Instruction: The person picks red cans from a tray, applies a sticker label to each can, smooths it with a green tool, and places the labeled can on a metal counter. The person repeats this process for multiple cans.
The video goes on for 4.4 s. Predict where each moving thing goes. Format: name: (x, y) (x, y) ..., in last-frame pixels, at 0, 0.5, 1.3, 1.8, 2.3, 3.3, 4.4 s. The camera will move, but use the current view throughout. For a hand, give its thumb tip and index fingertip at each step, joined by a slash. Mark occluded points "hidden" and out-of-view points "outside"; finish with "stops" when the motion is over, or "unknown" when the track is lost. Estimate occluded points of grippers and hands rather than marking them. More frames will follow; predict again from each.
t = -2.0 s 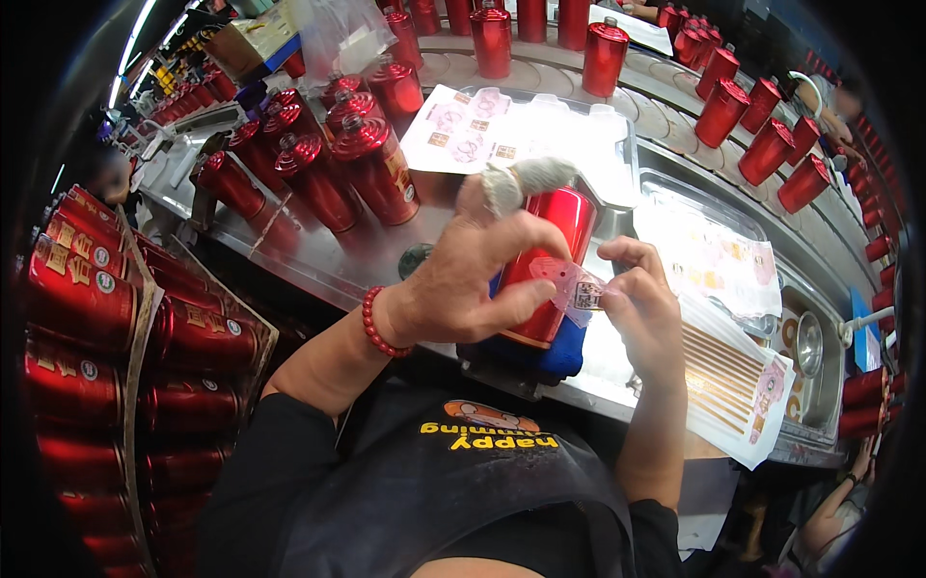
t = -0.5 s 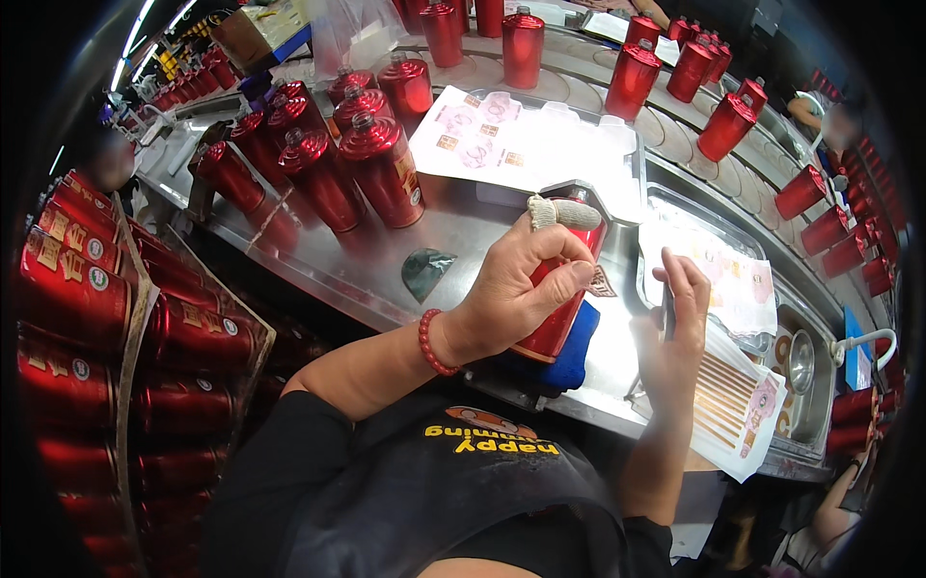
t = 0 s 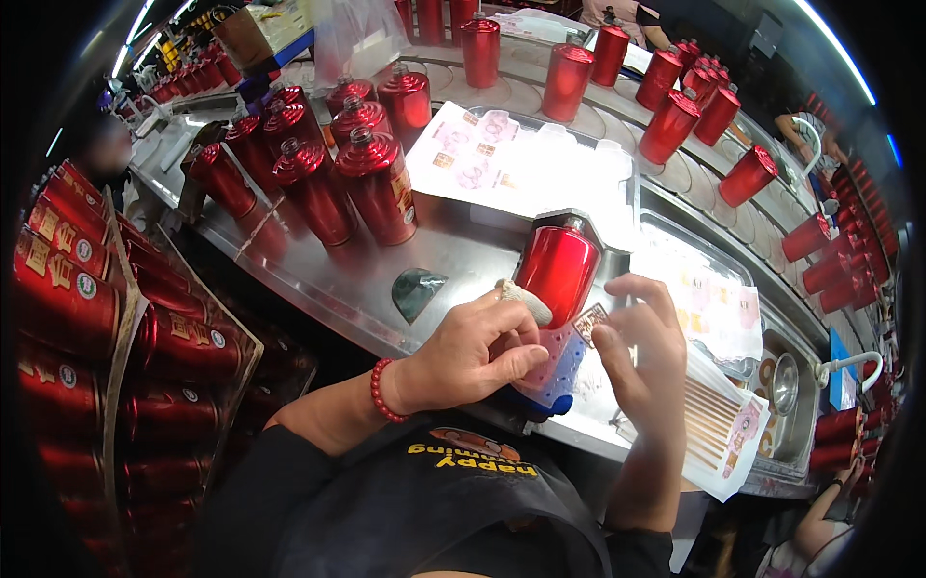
decal with square gold seal: (567, 347) (555, 305) stops
left hand: (540, 356)/(531, 343) (533, 332)/(547, 287) (542, 333)/(560, 275) (534, 346)/(557, 287) (528, 307)/(522, 246) (527, 339)/(533, 248) (546, 341)/(572, 288)
right hand: (595, 333)/(607, 331) (574, 285)/(589, 284) (556, 329)/(577, 280) (546, 342)/(567, 293) (549, 343)/(571, 292) (544, 361)/(586, 287) (580, 379)/(589, 347)

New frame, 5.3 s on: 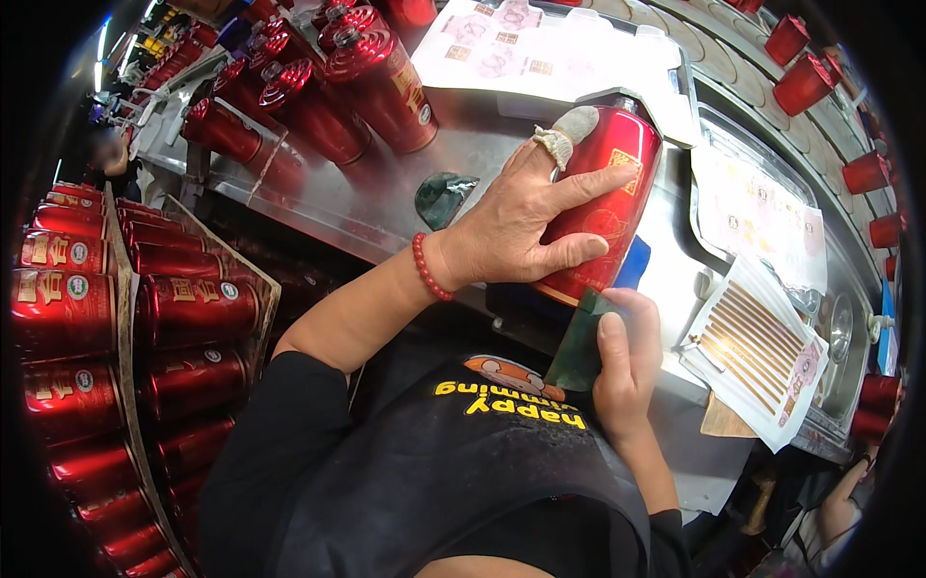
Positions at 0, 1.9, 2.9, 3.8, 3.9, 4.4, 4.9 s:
dark green scraper: (582, 342) (632, 187) (660, 230) (648, 212) (649, 218) (643, 279) (631, 249)
dark green scraper: (443, 198) (443, 198) (443, 198) (594, 178) (583, 177) (509, 214) (563, 209)
right hand: (608, 317)/(607, 293) (631, 176)/(641, 158) (634, 229)/(648, 220) (653, 185)/(655, 187) (650, 194)/(655, 189) (655, 253)/(661, 236) (639, 233)/(648, 212)

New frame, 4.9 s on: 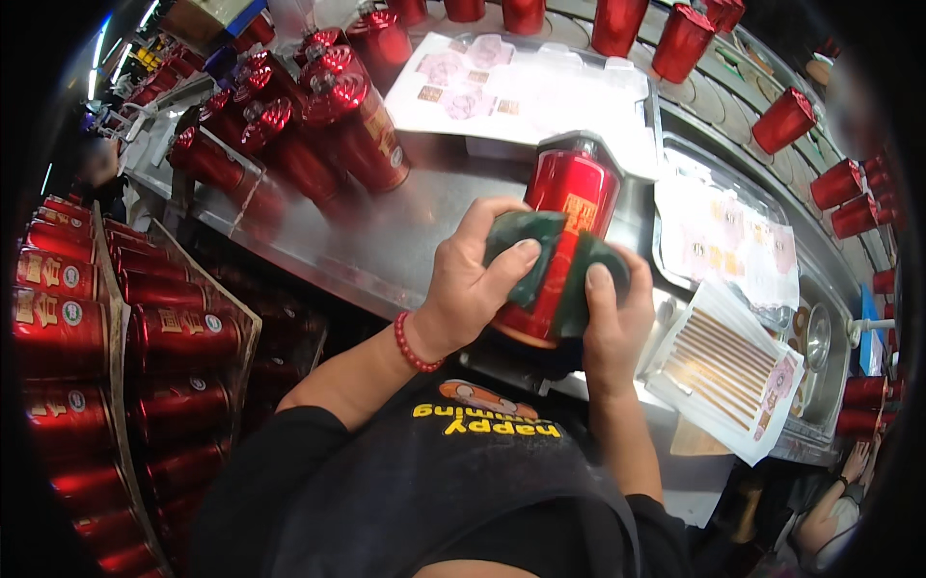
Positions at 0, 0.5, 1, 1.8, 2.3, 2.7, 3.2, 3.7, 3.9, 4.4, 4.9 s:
dark green scraper: (590, 286) (602, 265) (596, 288) (632, 260) (589, 302) (522, 329) hidden hidden hidden hidden hidden
dark green scraper: (522, 253) (520, 224) (490, 240) (453, 235) stops
left hand: (529, 250)/(526, 218) (525, 215)/(525, 189) (491, 230)/(491, 208) (524, 344)/(505, 233) (528, 335)/(507, 229) (532, 333)/(512, 228) (537, 343)/(519, 228) (524, 354)/(513, 237) (525, 356)/(512, 236) (530, 345)/(512, 228) (547, 332)/(535, 223)
right hand: (597, 272)/(607, 250) (609, 241)/(616, 224) (602, 273)/(606, 257) (593, 284)/(605, 264) (562, 331)/(565, 303) (544, 329)/(546, 302) (771, 296)/(761, 280) (756, 237)/(756, 219) (753, 235)/(762, 222) (774, 216)/(782, 214) (702, 301)/(733, 279)

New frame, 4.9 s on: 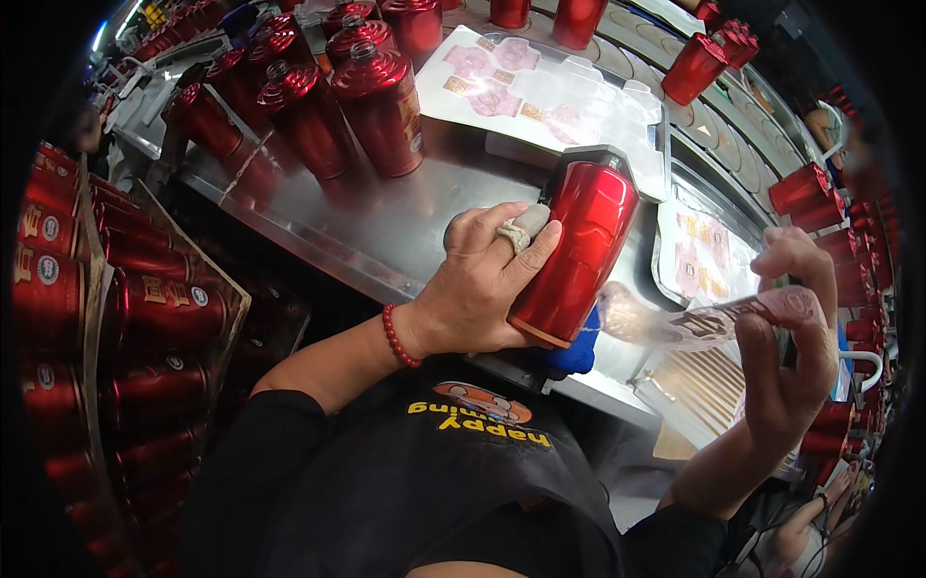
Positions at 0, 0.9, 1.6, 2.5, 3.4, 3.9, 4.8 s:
decal with large gold characters: (709, 321) (584, 251) stops
left hand: (554, 331)/(559, 226) (553, 318)/(579, 245) (553, 313)/(579, 238) (552, 298)/(574, 223) (568, 268)/(591, 196) (569, 273)/(589, 194) (573, 270)/(595, 189)
right hand: (719, 310)/(745, 294) (608, 207)/(625, 214) (624, 206)/(632, 191) (575, 299)/(609, 223) (585, 279)/(621, 202) (581, 279)/(617, 204) (591, 275)/(633, 201)

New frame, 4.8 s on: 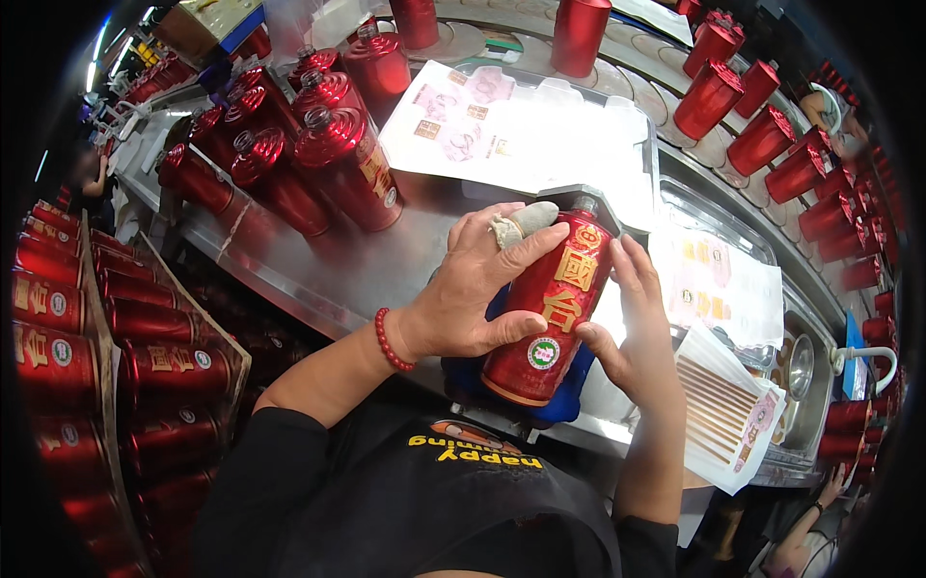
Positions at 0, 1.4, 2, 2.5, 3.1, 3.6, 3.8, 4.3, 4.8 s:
decal with large gold characters: (566, 295) (562, 297) (568, 289) (560, 285) (553, 279) (561, 287) stops
dark green scraper: hidden (629, 235) (530, 342) (602, 298) (561, 387) (599, 331) (599, 324) (596, 318) (597, 327)
left hand: (548, 332)/(569, 242) (566, 335)/(599, 285) (524, 394)/(509, 291) (517, 393)/(507, 289) (515, 390)/(498, 283) (506, 407)/(508, 301) (512, 407)/(535, 313) (547, 390)/(586, 331) (570, 349)/(591, 292)
right hand: (573, 327)/(617, 244) (621, 226)/(626, 208) (557, 337)/(546, 321) (585, 321)/(593, 301) (547, 388)/(556, 371) (613, 310)/(615, 310) (614, 303)/(611, 302) (605, 298)/(599, 298) (608, 308)/(602, 307)

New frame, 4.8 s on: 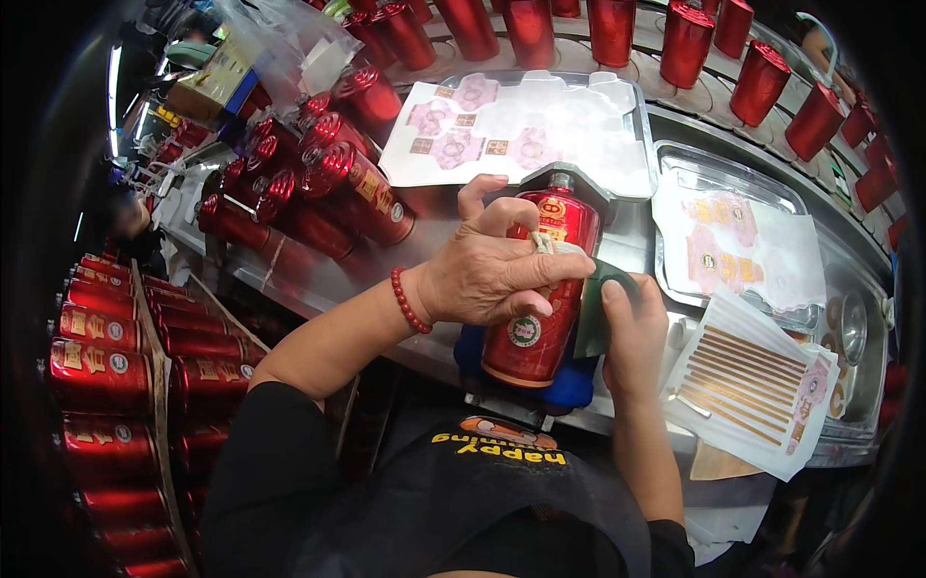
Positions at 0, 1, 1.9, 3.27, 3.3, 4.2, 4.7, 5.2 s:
decal with large gold characters: (543, 269) (535, 266) (530, 267) (567, 259) (564, 260) (538, 269) stops
dark green scraper: (602, 303) (578, 323) (544, 346) (551, 366) (532, 389) (582, 364) stops
left hand: (555, 324)/(579, 266) (523, 391)/(495, 281) (519, 382)/(490, 279) (532, 367)/(515, 281) (531, 365)/(512, 279) (519, 381)/(554, 306) (539, 335)/(583, 282) (512, 277)/(556, 224)
right hand: (609, 282)/(607, 283) (568, 321)/(577, 305) (557, 352)/(557, 332) (561, 370)/(553, 356) (554, 388)/(545, 373) (580, 346)/(595, 337) (578, 349)/(596, 341) (574, 352)/(591, 344)

